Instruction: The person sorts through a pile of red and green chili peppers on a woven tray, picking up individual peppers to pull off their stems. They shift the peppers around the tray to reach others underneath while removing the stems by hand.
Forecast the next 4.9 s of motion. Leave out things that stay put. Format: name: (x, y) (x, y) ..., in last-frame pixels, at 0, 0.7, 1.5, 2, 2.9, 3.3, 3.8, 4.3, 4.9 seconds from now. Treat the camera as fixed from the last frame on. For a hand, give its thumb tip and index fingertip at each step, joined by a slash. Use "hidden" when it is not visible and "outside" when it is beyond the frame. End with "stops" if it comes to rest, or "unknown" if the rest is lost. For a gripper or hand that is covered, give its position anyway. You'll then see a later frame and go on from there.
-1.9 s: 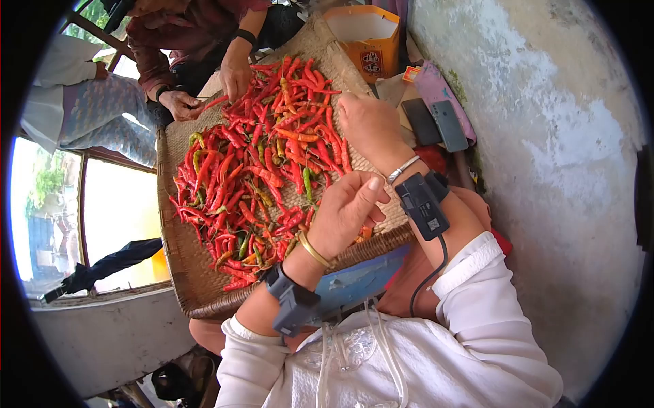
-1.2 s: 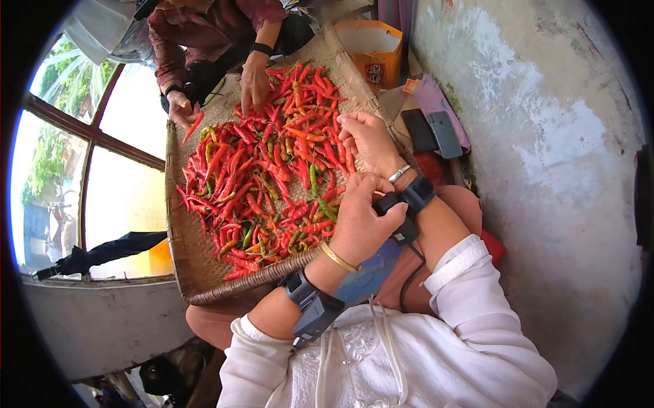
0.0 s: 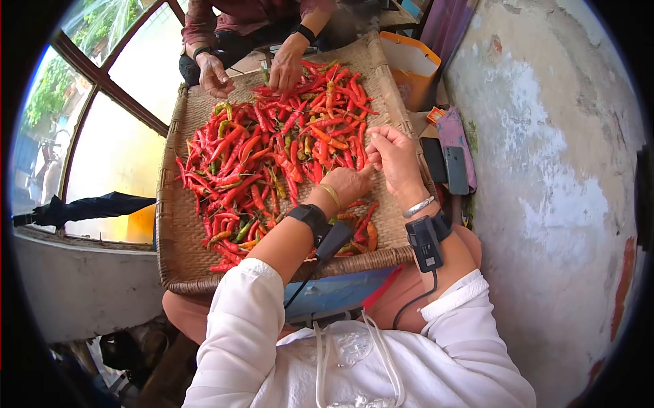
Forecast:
long red chili pepper: (360, 155) (340, 187) (275, 120) (273, 113) (273, 113) (273, 113) (273, 113) (273, 113) hidden
orange-red chili pepper: hidden hidden (342, 147) (315, 157) (286, 165) (286, 165) (286, 165) hidden hidden
red chili pepper: hidden hidden hidden hidden hidden (347, 156) (350, 164) (325, 137) hidden
left hand: (357, 189)/(364, 182) (322, 164)/(323, 166) (277, 142)/(281, 137) (293, 150)/(295, 158) (340, 180)/(340, 161) (342, 175)/(342, 168) (344, 180)/(345, 166) (321, 155)/(323, 160) (313, 175)/(319, 158)
right hand: (374, 132)/(367, 132) (334, 164)/(327, 158) (347, 160)/(340, 160) (351, 153)/(345, 156) (355, 144)/(348, 147) (359, 144)/(353, 144) (350, 152)/(355, 132) (366, 137)/(371, 127) (350, 149)/(347, 145)

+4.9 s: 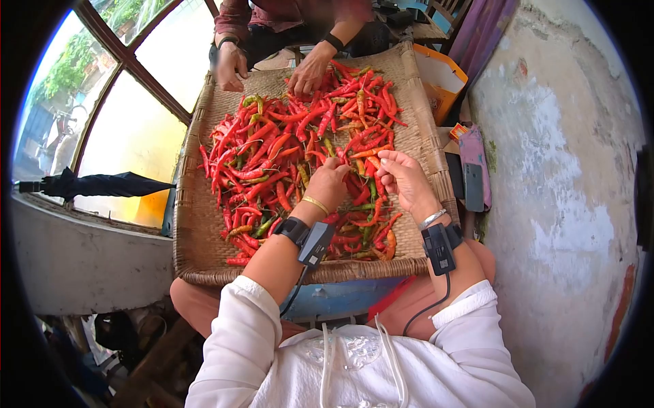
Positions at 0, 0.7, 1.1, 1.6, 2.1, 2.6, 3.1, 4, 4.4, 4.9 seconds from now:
glossy red chili pepper: hidden (370, 182) (365, 174) (307, 137) hidden hidden hidden hidden hidden hidden
left hand: (341, 182)/(348, 166) (359, 190)/(361, 185) (357, 186)/(352, 198) (318, 170)/(328, 150) (325, 166)/(325, 162) (356, 175)/(360, 163) (359, 189)/(355, 187) (273, 166)/(258, 141) (275, 203)/(274, 178) (234, 198)/(237, 188)
right hand: (383, 160)/(379, 156) (377, 164)/(377, 170) (382, 157)/(379, 162) (376, 163)/(371, 165) (368, 171)/(362, 171) (360, 177)/(359, 173) (383, 161)/(379, 160) (379, 162)/(374, 163) (366, 190)/(365, 188) (267, 165)/(270, 153)

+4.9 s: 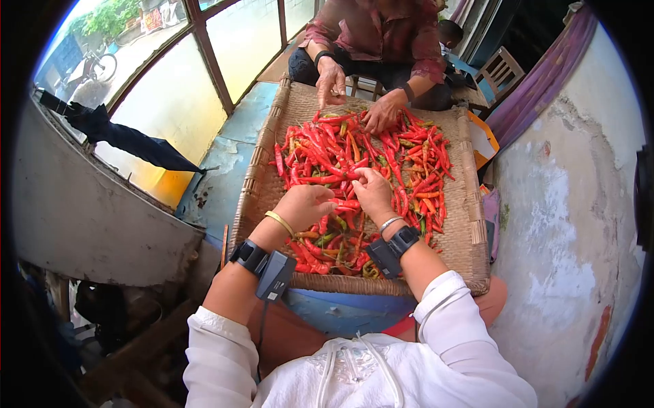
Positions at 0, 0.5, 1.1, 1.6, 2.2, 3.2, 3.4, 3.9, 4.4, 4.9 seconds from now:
slender red chili pepper: hidden (350, 198) (364, 216) (356, 202) hidden hidden hidden hidden hidden hidden
yellow-green chili pepper: hidden hidden hidden hidden (374, 199) (397, 196) (399, 148) (378, 148) stops
straight red chili pepper: hidden hidden hidden hidden hidden (368, 232) (365, 232) (365, 214) (388, 154) (392, 163)
left hand: (333, 206)/(331, 197) (343, 212)/(339, 203) (355, 229)/(349, 223) (356, 208)/(352, 212) (356, 228)/(353, 224) (353, 233)/(349, 229) (354, 227)/(353, 224) (351, 204)/(350, 203) (350, 195)/(350, 198) (356, 212)/(357, 201)
right hand: (352, 183)/(356, 173) (361, 196)/(368, 189) (376, 202)/(370, 207) (362, 192)/(355, 195) (372, 187)/(378, 175) (400, 192)/(397, 198) (410, 155)/(403, 149) (370, 224)/(371, 229) (387, 180)/(390, 169) (381, 215)/(384, 211)

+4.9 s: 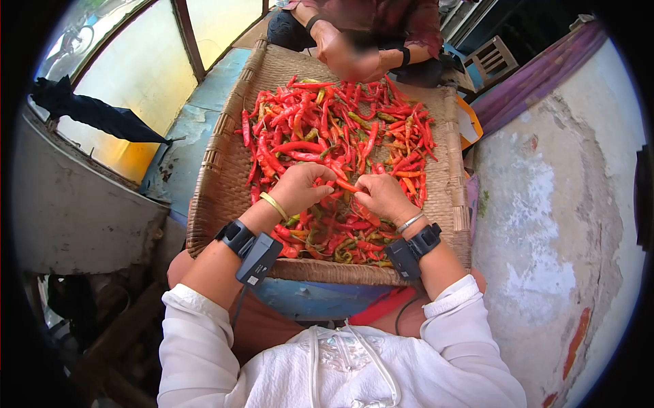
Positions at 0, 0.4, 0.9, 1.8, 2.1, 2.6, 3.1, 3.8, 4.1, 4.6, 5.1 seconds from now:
orange chili pepper: (347, 186) (353, 199) hidden hidden hidden hidden hidden hidden hidden hidden hidden
red chili pepper: hidden hidden hidden hidden hidden hidden hidden (322, 193) (338, 196) (332, 185) (329, 198)
left hand: (331, 190)/(332, 178) (332, 206)/(328, 199) (328, 203)/(323, 193) (334, 195)/(332, 191) (331, 186)/(328, 183) (303, 183)/(297, 166) (296, 199)/(299, 192) (309, 194)/(303, 188) (332, 200)/(338, 178) (334, 180)/(331, 176) (318, 157)/(319, 159)
right hand: (359, 194)/(362, 190) (373, 207)/(371, 208) (359, 220)/(368, 211) (331, 221)/(329, 220) (336, 219)/(340, 224) (326, 186)/(327, 170) (324, 197)/(321, 189) (344, 194)/(342, 189) (348, 207)/(344, 203) (346, 197)/(340, 197) (342, 215)/(345, 226)

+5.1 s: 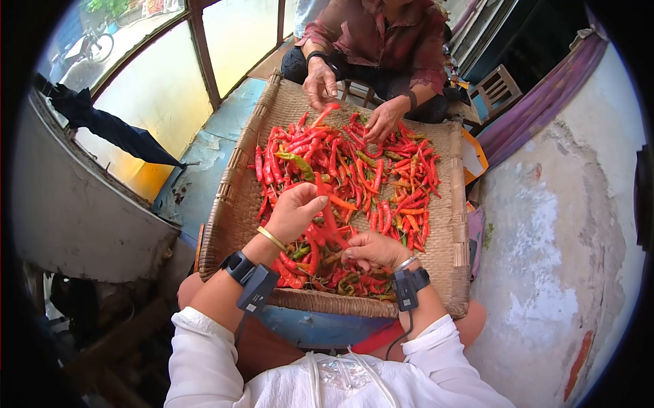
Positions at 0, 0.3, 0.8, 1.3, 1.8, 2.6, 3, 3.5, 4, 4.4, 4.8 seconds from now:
red chili pepper: (334, 235) (366, 191) hidden hidden hidden hidden hidden hidden hidden hidden hidden
long red chili pepper: (323, 194) (329, 198) (339, 207) hidden hidden hidden hidden hidden hidden hidden hidden
curved red chili pepper: hidden hidden hidden hidden (324, 231) (357, 208) hidden hidden hidden hidden hidden
orange-red chili pepper: (342, 203) (342, 203) (342, 203) (342, 203) (342, 203) (342, 203) (335, 206) (353, 219) (353, 169) stops
long curved red chili pepper: hidden hidden hidden hidden hidden hidden hidden hidden (319, 234) (328, 249) (335, 248)
left hand: (325, 197)/(325, 199) (329, 205)/(330, 206) (335, 218)/(335, 220) (324, 208)/(319, 193) (314, 228)/(320, 222) (313, 223)/(306, 218) (316, 236)/(308, 230) (317, 224)/(311, 219) (308, 232)/(306, 228) (321, 237)/(325, 228) (308, 222)/(307, 220)
right hand: (345, 250)/(349, 261) (367, 200)/(358, 212) (337, 215)/(331, 213) (388, 183)/(383, 179) (320, 239)/(322, 229) (377, 209)/(371, 207) (338, 212)/(342, 202) (373, 217)/(364, 218) (318, 240)/(327, 234) (341, 240)/(340, 238) (360, 225)/(358, 226)

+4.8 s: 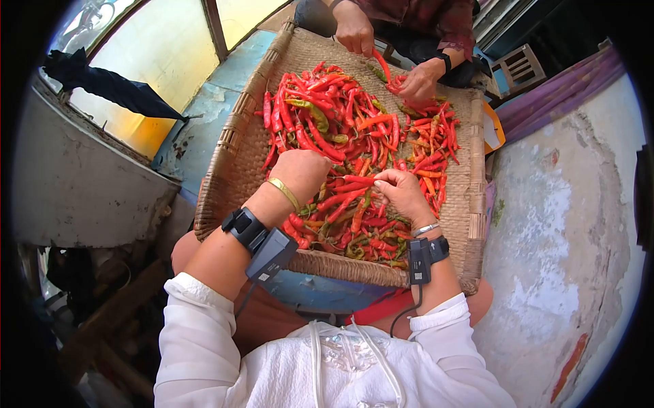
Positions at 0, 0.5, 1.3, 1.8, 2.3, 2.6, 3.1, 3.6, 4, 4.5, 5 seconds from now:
tapered red chili pepper: hidden hidden hidden (363, 178) (367, 182) (406, 121) hidden hidden hidden hidden hidden
red chili pepper: hidden hidden hidden hidden hidden (352, 198) (351, 201) (391, 140) hidden hidden hidden
plump red chili pepper: hidden hidden hidden hidden hidden hidden hidden (356, 205) (350, 210) (380, 174) hidden
left hand: (321, 175)/(319, 173) (326, 184)/(322, 185) (324, 215)/(322, 204) (329, 216)/(326, 201) (351, 212)/(341, 206) (332, 209)/(323, 203) (331, 213)/(325, 203) (336, 208)/(330, 203) (334, 219)/(331, 213) (351, 210)/(346, 205) (341, 203)/(337, 198)
right hand: (377, 183)/(375, 183) (375, 182)/(383, 172) (392, 150)/(397, 142) (375, 184)/(378, 182) (371, 178)/(369, 181) (401, 137)/(395, 137) (357, 203)/(360, 197) (414, 153)/(410, 148) (357, 208)/(358, 202) (400, 164)/(397, 166) (365, 215)/(358, 203)

